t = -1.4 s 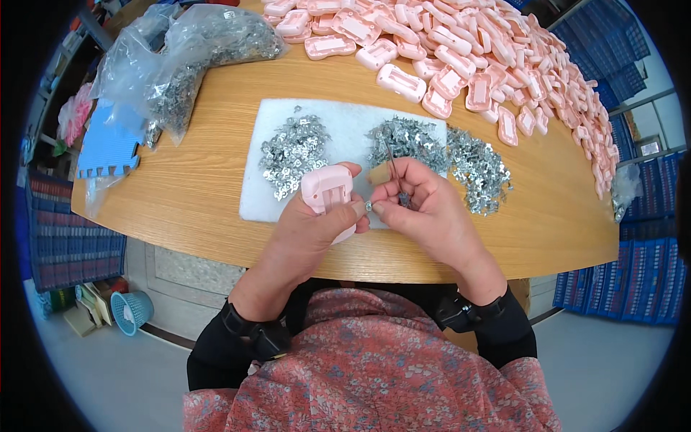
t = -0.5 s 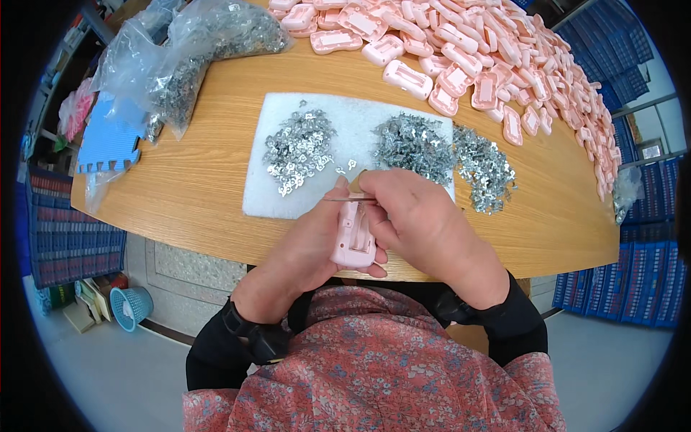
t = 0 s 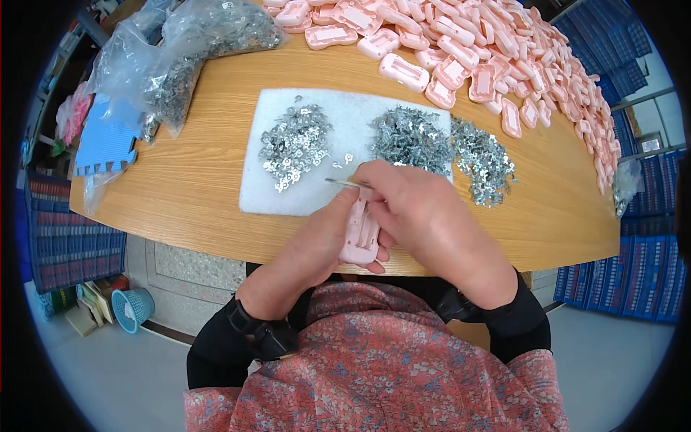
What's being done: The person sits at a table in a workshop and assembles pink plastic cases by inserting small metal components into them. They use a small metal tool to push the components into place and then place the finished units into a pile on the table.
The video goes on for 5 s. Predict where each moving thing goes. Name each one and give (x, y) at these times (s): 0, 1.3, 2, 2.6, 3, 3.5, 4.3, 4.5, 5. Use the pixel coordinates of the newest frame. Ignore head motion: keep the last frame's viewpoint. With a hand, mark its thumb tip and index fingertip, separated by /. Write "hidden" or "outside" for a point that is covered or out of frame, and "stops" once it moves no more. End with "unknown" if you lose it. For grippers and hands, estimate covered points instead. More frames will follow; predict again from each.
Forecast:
pink plastic case: (362, 227) (372, 232) (347, 234) (356, 215) (302, 249) (296, 234) (366, 203) (366, 196) (339, 199)
thin metal hand tool: (356, 186) (405, 179) (449, 195) (474, 205) (399, 182) (403, 195) (409, 218) (423, 200) (416, 171)
small metal contact plate: (349, 158) (349, 158) (349, 158) (349, 158) (349, 158) (365, 172) (392, 197) (399, 203) (380, 195)
left hand: (352, 182)/(389, 212) (364, 207)/(376, 197) (348, 205)/(377, 196) (343, 186)/(359, 168) (309, 250)/(329, 206) (311, 228)/(328, 199) (388, 208)/(398, 175) (390, 207)/(396, 172) (354, 187)/(366, 166)
right hand: (375, 202)/(369, 180) (394, 197)/(386, 179) (446, 186)/(444, 175) (470, 206)/(474, 194) (397, 187)/(393, 172) (362, 162)/(355, 152) (412, 225)/(410, 215) (410, 214)/(414, 197) (392, 197)/(401, 177)

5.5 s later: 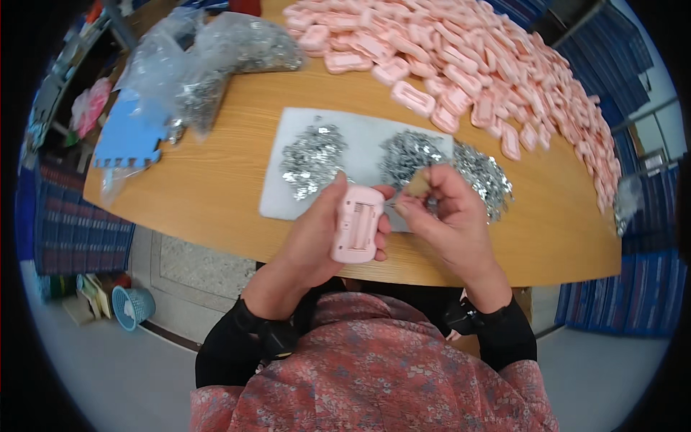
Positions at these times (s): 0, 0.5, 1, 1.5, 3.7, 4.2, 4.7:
pink plastic case: (357, 224) (376, 229) (377, 234) (376, 240) (383, 224) (406, 258) (376, 255)
thin metal hand tool: (429, 186) (399, 203) (418, 204) (421, 213) (449, 224) (467, 227) (481, 229)
small metal contact plate: (392, 202) (389, 209) (386, 215) (386, 221) hidden hidden hidden
left hand: (338, 173)/(392, 193) (365, 183)/(402, 213) (369, 186)/(398, 201) (373, 188)/(400, 199) (381, 203)/(395, 206) (391, 225)/(403, 209) (377, 219)/(403, 236)
right hand: (402, 205)/(411, 191) (401, 215)/(404, 205) (398, 219)/(400, 205) (401, 222)/(397, 213) (419, 235)/(426, 213) (419, 277)/(423, 260) (472, 228)/(477, 223)

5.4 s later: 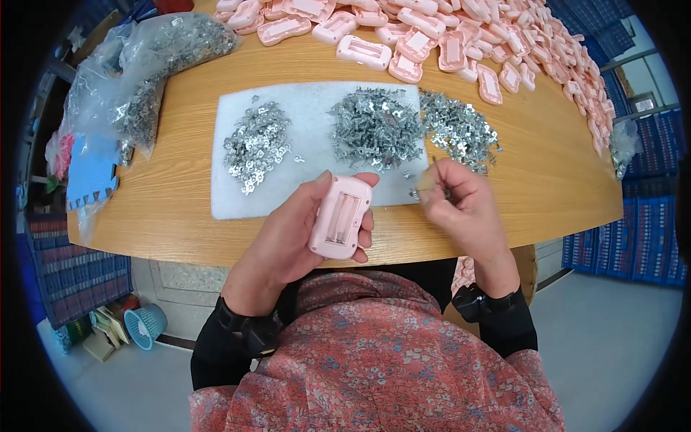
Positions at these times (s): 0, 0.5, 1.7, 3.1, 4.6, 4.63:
pink plastic case: (341, 217) (340, 216) (315, 226) (360, 185) (382, 217) (382, 217)
thin metal hand tool: (442, 179) (378, 196) (464, 159) (423, 176) (414, 182) (414, 182)
small metal spring contact: (415, 194) (371, 204) hidden hidden hidden hidden
left hand: (322, 169)/(376, 182) (325, 174)/(371, 178) (297, 187)/(343, 191) (391, 197)/(385, 151) (368, 185)/(384, 172) (369, 191)/(384, 174)
right hand: (421, 197)/(426, 195) (380, 207)/(388, 193) (461, 162)/(464, 153) (404, 197)/(409, 198) (394, 190)/(393, 190) (394, 192)/(394, 191)

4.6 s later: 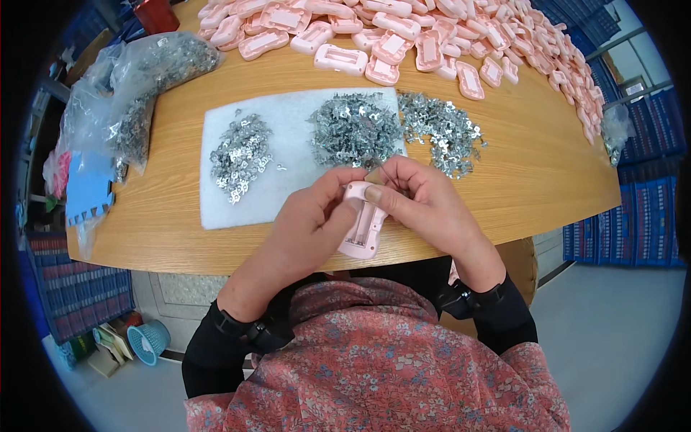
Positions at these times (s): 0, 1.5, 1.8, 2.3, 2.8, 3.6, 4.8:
pink plastic case: (363, 219) (323, 214) (329, 207) (325, 195) (320, 192) (393, 209) (493, 184)
thin metal hand tool: (393, 183) (384, 179) (387, 190) (403, 184) (353, 254) (432, 193) (520, 176)
left hand: (347, 194)/(363, 177) (326, 187)/(362, 189) (330, 181)/(360, 178) (331, 169)/(370, 167) (325, 165)/(360, 163) (378, 196)/(378, 160) (249, 228)/(259, 223)
right hand: (372, 193)/(374, 193) (354, 194)/(362, 176) (356, 189)/(369, 167) (372, 186)/(378, 170) (359, 241)/(355, 227) (409, 206)/(415, 174) (508, 182)/(504, 165)

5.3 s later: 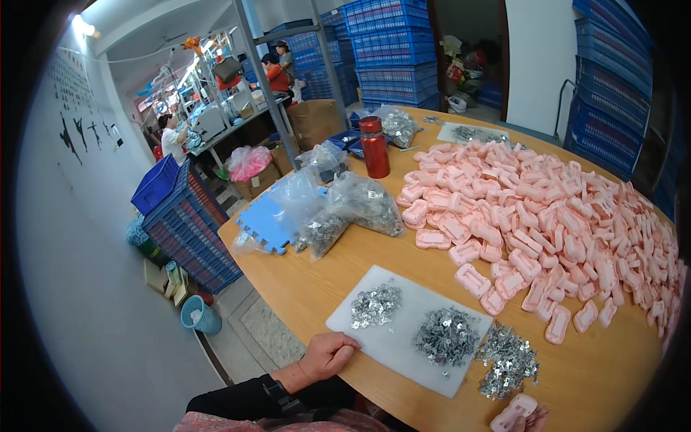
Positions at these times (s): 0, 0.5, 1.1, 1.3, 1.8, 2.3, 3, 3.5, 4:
pink plastic case: (514, 415) (515, 410) (522, 400) (523, 400) (524, 401) (534, 399) (541, 394) (540, 400) (535, 407)
thin metal hand tool: (545, 411) (540, 410) (545, 399) (547, 397) (550, 401) (558, 398) (564, 390) (560, 397) (556, 405)
left hand: (351, 348)/(356, 348) (359, 347)/(360, 345) (365, 341)/(364, 339) (366, 339)/(366, 337) (357, 336)/(361, 338) (348, 334)/(359, 343) (347, 331)/(360, 340) (341, 335)/(355, 344) (327, 343)/(335, 360)
right hand: (520, 419)/(535, 406) (522, 415)/(535, 402) (531, 404)/(542, 391) (533, 402)/(542, 391) (535, 403)/(543, 393) (544, 402)/(550, 393) (550, 397)/(557, 386) (550, 402)/(559, 392) (543, 408)/(554, 402)

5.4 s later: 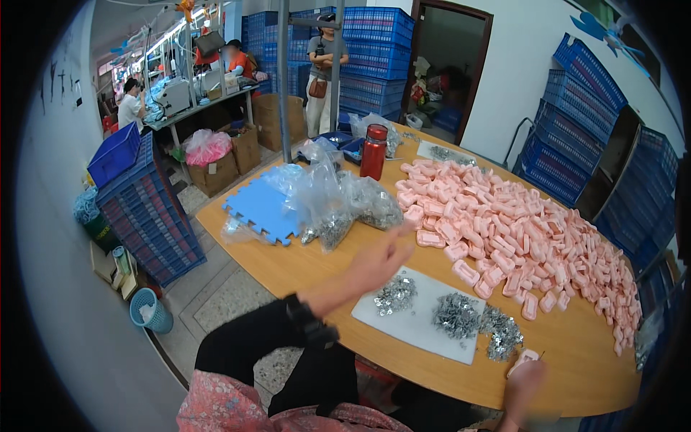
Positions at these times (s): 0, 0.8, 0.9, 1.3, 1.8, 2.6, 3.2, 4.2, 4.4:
thin metal hand tool: (541, 355) (536, 358) (536, 359) (536, 362) (533, 364) (537, 365) (526, 367) stops
left hand: (410, 251)/(406, 233) (470, 188)/(463, 184) (487, 239)/(479, 238) (412, 362)/(400, 358) (372, 330)/(367, 335) (355, 308)/(349, 320) (362, 317)/(353, 328) (372, 324)/(366, 332) (372, 327)/(366, 335)
right hand: (532, 364)/(534, 360) (527, 364)/(532, 358) (527, 365)/(533, 359) (526, 367)/(531, 363) (525, 367)/(531, 362) (528, 366)/(533, 360) (518, 369)/(524, 362) stops

